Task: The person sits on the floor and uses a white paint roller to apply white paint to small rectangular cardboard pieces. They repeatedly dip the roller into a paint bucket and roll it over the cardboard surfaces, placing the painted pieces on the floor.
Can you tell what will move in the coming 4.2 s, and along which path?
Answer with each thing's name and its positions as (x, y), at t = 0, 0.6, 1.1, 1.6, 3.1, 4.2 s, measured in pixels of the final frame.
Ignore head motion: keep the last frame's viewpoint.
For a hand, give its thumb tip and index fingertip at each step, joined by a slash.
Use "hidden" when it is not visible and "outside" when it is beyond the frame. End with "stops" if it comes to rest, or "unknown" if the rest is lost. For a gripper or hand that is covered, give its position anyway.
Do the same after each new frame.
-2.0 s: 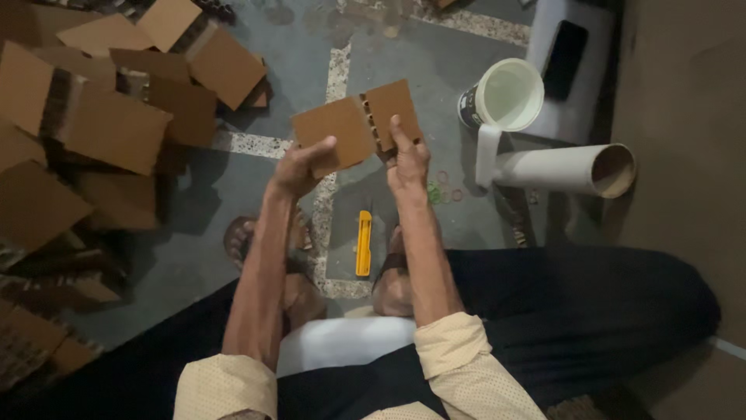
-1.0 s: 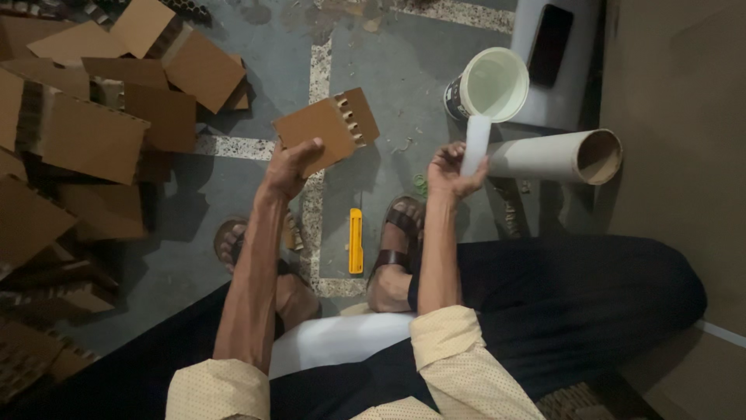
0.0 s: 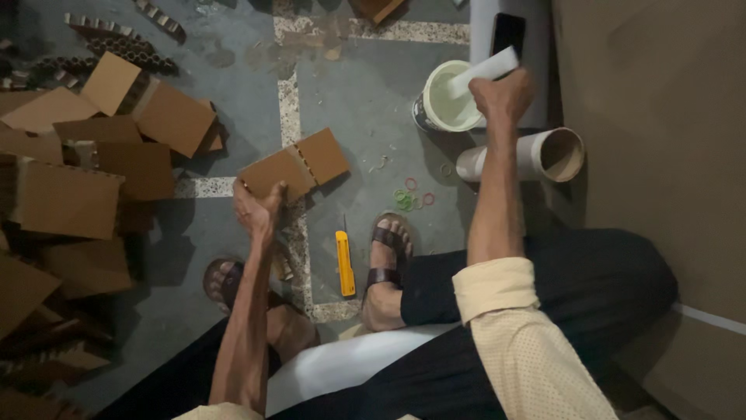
white foam strip: (483, 72) (466, 78) (510, 48) (495, 65) (363, 96) (378, 173)
small notched honeycomb cardboard piece: (295, 169) (297, 170) (297, 172) (295, 124) (306, 142) (289, 113)
left hand: (282, 184)/(247, 175) (284, 185)/(249, 177) (277, 180)/(278, 170) (250, 150)/(265, 129) (296, 165)/(299, 132) (279, 143)/(273, 111)
right hand: (478, 79)/(490, 77) (453, 92)/(466, 92) (503, 49)/(506, 56) (490, 64)/(494, 69) (329, 90)/(347, 71) (345, 164)/(355, 145)

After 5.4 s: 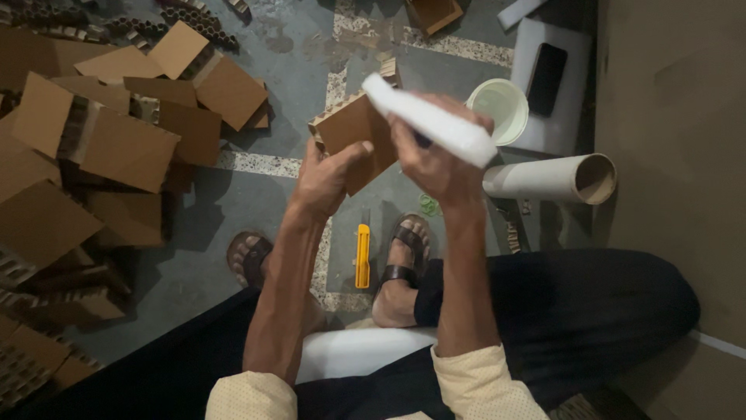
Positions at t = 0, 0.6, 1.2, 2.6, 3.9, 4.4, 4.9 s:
white foam strip: (429, 119) (440, 100) (444, 113) (476, 158) (447, 163) (467, 156) (518, 99)
small notched honeycomb cardboard piece: (353, 134) (351, 132) (351, 131) (381, 127) stops
notched honeycomb cardboard piece: (210, 76) (210, 76) (210, 76) (210, 76) (210, 76) (204, 46) (365, 29)
large notched honeycomb cardboard piece: (98, 135) (98, 135) (98, 135) (98, 135) (87, 127) (150, 83) (150, 83)
left hand: (366, 145)/(339, 119) (355, 146)/(348, 118) (353, 146)/(349, 117) (251, 142)/(261, 155) (238, 93)/(244, 98) (236, 82)/(225, 97) (243, 87)/(268, 69)
right hand: (394, 120)/(404, 107) (403, 118)/(412, 101) (406, 129)/(413, 111) (462, 149)/(478, 126) (433, 157)/(446, 137) (447, 150)/(465, 141) (504, 107)/(514, 98)

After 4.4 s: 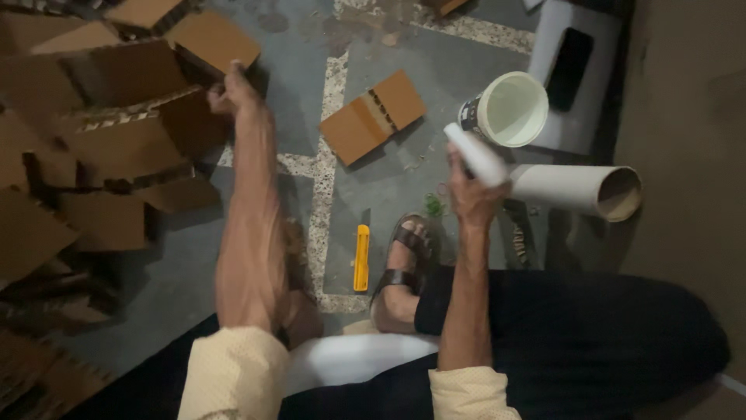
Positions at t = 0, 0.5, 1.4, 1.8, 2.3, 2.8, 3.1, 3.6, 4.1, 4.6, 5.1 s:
white foam strip: (476, 154) (533, 90) (557, 87) (536, 104) (463, 124) (451, 81) (450, 103) (489, 136) (432, 145) (435, 92) (436, 144)
notched honeycomb cardboard piece: (192, 29) (477, 41) (421, 102) (394, 109) (384, 104) (373, 121) (371, 121) (351, 93) (358, 90) (362, 118) (356, 112)
left hand: (233, 63)/(221, 78) (235, 77)/(264, 55) (295, 104)/(329, 88) (341, 122)/(346, 102) (346, 120)/(353, 97) (351, 136)/(363, 108) (347, 140)/(356, 103) (324, 114)/(328, 80) (355, 108)/(352, 84) (370, 130)/(374, 111) (356, 128)/(360, 116)
right hand: (454, 147)/(474, 138) (517, 98)/(528, 89) (534, 89)/(532, 96) (526, 101)/(518, 106) (423, 133)/(437, 121) (413, 80)/(432, 73) (414, 111)/(427, 97) (440, 147)/(451, 133) (399, 135)/(411, 130) (404, 92)/(405, 79) (406, 159)/(414, 142)

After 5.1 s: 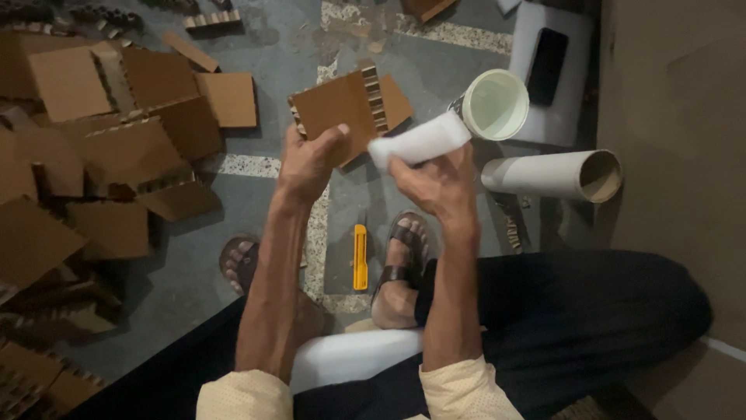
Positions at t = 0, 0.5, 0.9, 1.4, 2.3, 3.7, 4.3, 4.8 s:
white foam strip: (420, 141) (438, 99) (450, 142) (451, 141) (534, 86) (497, 91) (532, 89) (507, 94)
notched honeycomb cardboard piece: (339, 113) (348, 114) (334, 46) (324, 28) stops
notched honeycomb cardboard piece: (227, 99) (227, 99) (227, 99) (227, 99) (238, 63) (326, 115) (346, 123) (359, 124)
left hand: (342, 130)/(345, 118) (355, 132)/(359, 114) (308, 58)/(314, 45) (242, 123)/(239, 69) (175, 57)/(196, 57) (272, 133)/(283, 117) (306, 154)/(318, 128) (340, 153)/(342, 126)
right hand: (391, 158)/(399, 141) (400, 113)/(410, 96) (412, 162)/(427, 145) (416, 157)/(428, 143) (503, 88)/(524, 83) (480, 107)/(494, 107) (525, 89)/(523, 92) (503, 95)/(498, 88)

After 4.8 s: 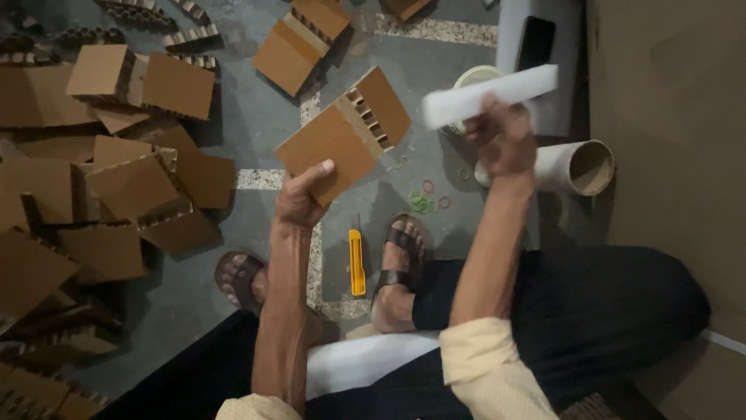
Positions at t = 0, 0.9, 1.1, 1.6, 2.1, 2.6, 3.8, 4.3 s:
white foam strip: (491, 96) (421, 104) (428, 124) (465, 144) (408, 145) (397, 99) (427, 130) (409, 136)
notched honeycomb cardboard piece: (344, 135) (337, 146) (326, 132) (320, 118) (316, 126) (336, 145) (317, 128) (312, 119)
left hand: (327, 164)/(328, 137) (333, 175)/(336, 143) (321, 172)/(325, 138) (311, 152)/(305, 118) (329, 150)/(324, 123) (348, 156)/(341, 128) (325, 151)/(319, 121) (322, 146)/(312, 116)
right hand: (487, 98)/(482, 90) (377, 121)/(389, 104) (394, 149)/(402, 132) (423, 153)/(419, 135) (372, 142)/(383, 123) (365, 100)/(357, 87) (395, 154)/(409, 129) (384, 172)/(391, 149)

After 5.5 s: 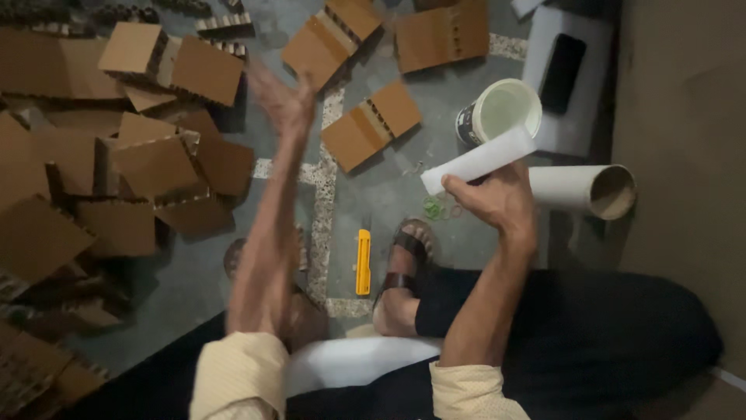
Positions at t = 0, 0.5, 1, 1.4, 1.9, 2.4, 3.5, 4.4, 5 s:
white foam strip: (478, 160) (476, 154) (556, 98) (510, 96) (538, 97) (535, 116) (450, 81) (457, 152) (447, 168)
large notched honeycomb cardboard piece: (171, 63) (168, 54) (184, 24) (301, 44) (348, 80) (373, 98) (324, 152) (270, 122) (285, 124)
left hand: (308, 64)/(242, 52) (226, 69)/(145, 75) (176, 62)/(156, 53) (212, 89)/(235, 73) (283, 130)/(297, 102) (283, 139)/(321, 102) (348, 163)/(358, 126) (303, 146)/(302, 99) (342, 131)/(328, 110)
right hand: (447, 184)/(461, 165) (445, 170)/(461, 152) (523, 97)/(549, 95) (491, 108)/(503, 99) (516, 107)/(532, 108) (523, 113)/(516, 118) (394, 85)/(409, 72) (424, 166)/(441, 154) (391, 155)/(416, 146)

